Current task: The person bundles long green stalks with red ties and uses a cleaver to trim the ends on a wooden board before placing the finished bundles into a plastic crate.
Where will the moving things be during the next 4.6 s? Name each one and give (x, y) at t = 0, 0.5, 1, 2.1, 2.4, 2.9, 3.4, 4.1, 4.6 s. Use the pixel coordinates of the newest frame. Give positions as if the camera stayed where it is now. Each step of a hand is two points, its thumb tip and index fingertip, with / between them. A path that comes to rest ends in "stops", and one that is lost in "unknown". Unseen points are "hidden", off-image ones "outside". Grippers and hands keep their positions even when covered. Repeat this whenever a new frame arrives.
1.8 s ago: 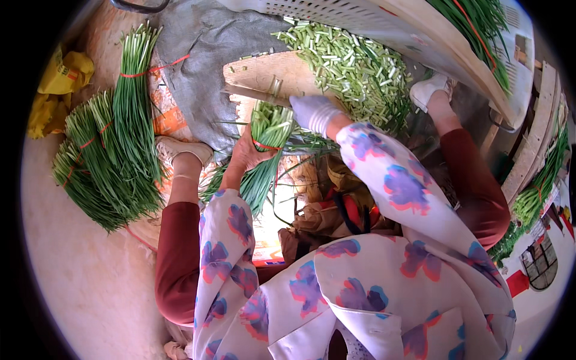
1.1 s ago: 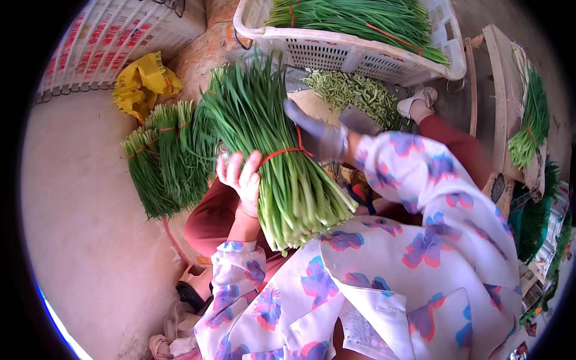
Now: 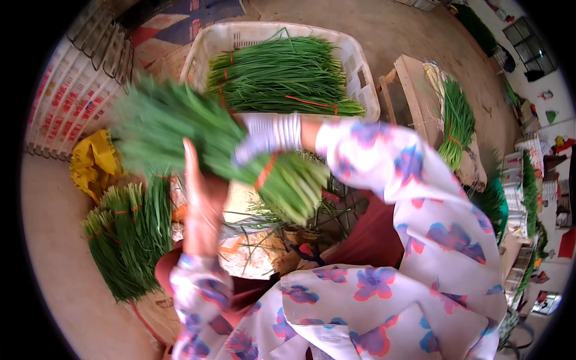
bundle of green stalks with red tie: (216, 146) (289, 82) (300, 96) (289, 73) stops
bundle of green stalks with red tie: (158, 216) (158, 216) (158, 216) (158, 216) (159, 189) (121, 217) (216, 221) (247, 224) (240, 223)
left hand: (188, 141)/(211, 128) (222, 176)/(230, 176) (228, 171)/(233, 177) (174, 180)/(150, 166) (170, 179)/(153, 166) (125, 217)/(104, 216) (187, 206)/(184, 193) (235, 198)/(222, 194) (217, 190)/(217, 195)
right hand: (238, 165)/(215, 137) (323, 90)/(305, 63) (328, 102)/(311, 85) (321, 56)/(325, 46) (288, 188)/(276, 171) (184, 203)/(155, 158) (225, 230)/(207, 205) (314, 188)/(318, 180) (328, 198)/(330, 185)

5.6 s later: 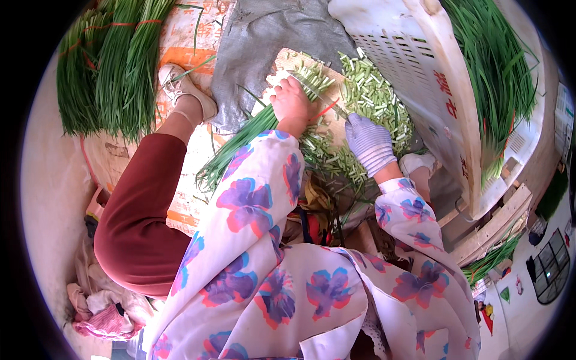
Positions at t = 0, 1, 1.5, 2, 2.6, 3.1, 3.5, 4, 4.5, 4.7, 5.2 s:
cleaver with red handle: (326, 99) (327, 90) (342, 96) (357, 101) (350, 135) stops
bundle of green stalks with red tie: (261, 126) (269, 116) (261, 115) (267, 106) (276, 262) (87, 297) (58, 239) (62, 243) (62, 274) (65, 278) (75, 287)
left hand: (314, 103)/(291, 84) (314, 105)/(290, 86) (315, 107)/(295, 84) (302, 104)/(283, 81) (275, 301)/(259, 331) (76, 259)/(88, 151) (58, 228)/(51, 169) (72, 226)/(70, 148) (61, 268)/(46, 188) (67, 282)/(47, 190) (63, 274)/(42, 197)
right hand: (349, 124)/(354, 125) (340, 118)/(345, 120) (323, 98)/(323, 99) (358, 133)/(369, 120) (321, 215)/(267, 197) unknown

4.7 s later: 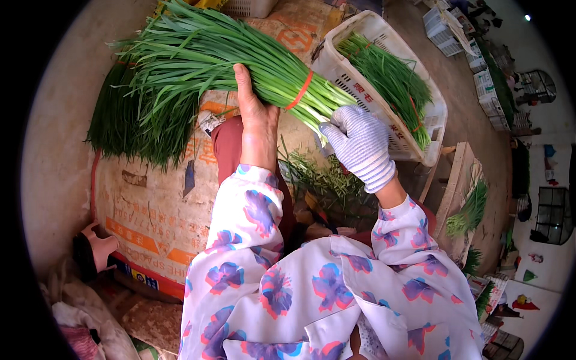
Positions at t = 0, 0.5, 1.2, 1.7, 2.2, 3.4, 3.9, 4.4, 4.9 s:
bundle of green stalks with red tie: (241, 63) (254, 63) (232, 70) (226, 68) (227, 75) (231, 76) (229, 76) (229, 76) (235, 75)
left hand: (234, 66)/(251, 52) (254, 58)/(260, 49) (230, 63)/(238, 54) (224, 60)/(221, 53) (235, 64)/(210, 68) (238, 67)/(217, 74) (240, 68)/(218, 78) (238, 68)/(219, 79) (242, 68)/(223, 78)
right hand: (323, 127)/(336, 125) (336, 132)/(344, 132) (342, 115)/(344, 111) (374, 149)/(373, 144) (315, 125)/(322, 123) (323, 164)/(324, 160) (304, 111)/(311, 111) (309, 174)/(308, 169) (327, 111)/(332, 110)

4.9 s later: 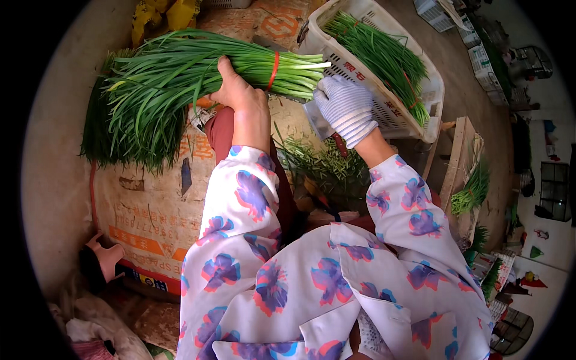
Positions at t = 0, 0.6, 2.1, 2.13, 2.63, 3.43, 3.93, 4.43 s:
bundle of green stalks with red tie: (219, 65) (217, 62) (323, 95) (315, 97) (276, 140) stops
left hand: (225, 57)/(207, 70) (214, 57)/(214, 57) (332, 93)/(308, 70) (326, 97)/(303, 72) (283, 151)/(283, 129) (283, 157)/(282, 132) (285, 158)/(283, 133) (295, 156)/(292, 123)
right hand: (317, 91)/(323, 90) (366, 156)/(360, 160) (316, 127)/(319, 99) (308, 151)/(308, 126) (329, 128)/(329, 125) (310, 131)/(312, 132) (309, 133)/(311, 134) (311, 124)/(313, 131)

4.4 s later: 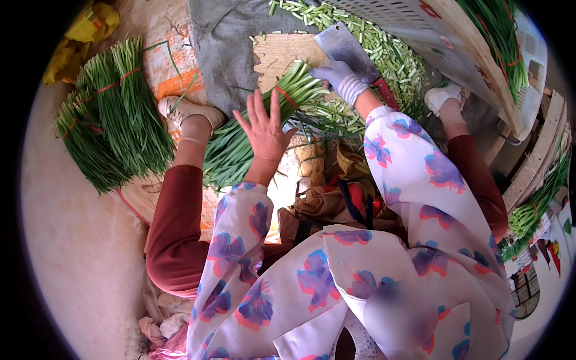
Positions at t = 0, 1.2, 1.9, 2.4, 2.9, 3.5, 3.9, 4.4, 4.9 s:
cleaver with red handle: (353, 58) (320, 94) (295, 67) (363, 86) stops
bundle of green stalks with red tie: (256, 128) (259, 123) (256, 118) (267, 145) (296, 251) (242, 329) (128, 196) (88, 118) (122, 276)
left hand: (293, 130)/(273, 90) (302, 111)/(270, 81) (289, 100)/(263, 79) (289, 114)/(248, 90) (291, 268)/(274, 158) (196, 323)/(143, 256) (88, 266)/(69, 227) (101, 219)/(87, 193) (122, 290)/(104, 286)
right hand: (308, 72)/(315, 80) (341, 104)/(347, 103) (324, 86)/(324, 85) (331, 155)/(341, 102) (329, 238)/(291, 201) (371, 185)/(368, 164) (432, 158)/(427, 139) (379, 175)/(374, 156) (372, 181)/(367, 163)

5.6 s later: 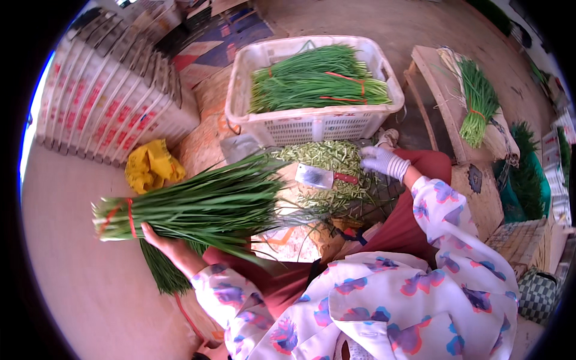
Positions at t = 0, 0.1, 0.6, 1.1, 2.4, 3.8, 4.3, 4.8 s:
bundle of green stalks with red tie: (189, 209) (167, 181) (280, 48) (329, 73) (327, 76) (338, 76) (337, 78) (339, 81)
left hand: (142, 222)/(140, 204) (142, 179)/(120, 169) (296, 56)/(299, 31) (347, 83)/(351, 66) (312, 71)/(312, 65) (338, 70)/(337, 55) (332, 76)/(333, 65) (330, 78)/(331, 68)
right hand: (362, 163)/(358, 156) (369, 151)/(365, 144) (412, 118)/(408, 107) (418, 127)/(416, 122) (346, 64)/(351, 62) (350, 81)/(341, 66) (357, 71)/(354, 63) (367, 89)/(361, 78)

